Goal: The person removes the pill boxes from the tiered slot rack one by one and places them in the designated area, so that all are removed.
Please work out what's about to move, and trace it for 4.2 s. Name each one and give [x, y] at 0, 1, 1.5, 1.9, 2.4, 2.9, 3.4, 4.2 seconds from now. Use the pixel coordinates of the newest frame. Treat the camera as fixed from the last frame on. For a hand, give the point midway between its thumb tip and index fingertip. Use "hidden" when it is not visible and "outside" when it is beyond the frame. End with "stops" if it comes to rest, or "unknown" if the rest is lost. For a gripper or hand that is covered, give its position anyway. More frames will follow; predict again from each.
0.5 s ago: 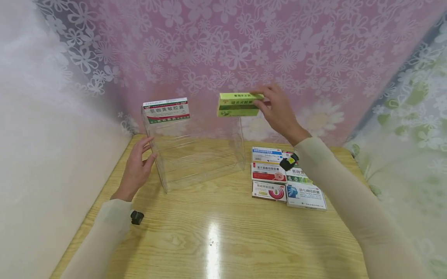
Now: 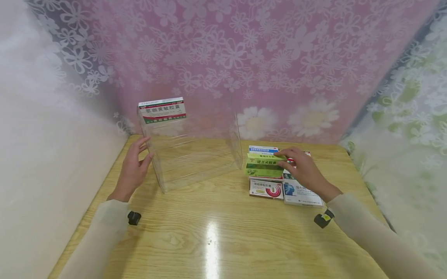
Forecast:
green pill box: [265, 166] [266, 209] stops
white pill box with red and green stripes: [163, 111] [163, 111] [163, 111] [163, 111] [163, 111] [163, 111] [162, 111] [197, 97]
right hand: [279, 160] [279, 200] [280, 199] [277, 185] [246, 124] [195, 98] [179, 99] [218, 89]

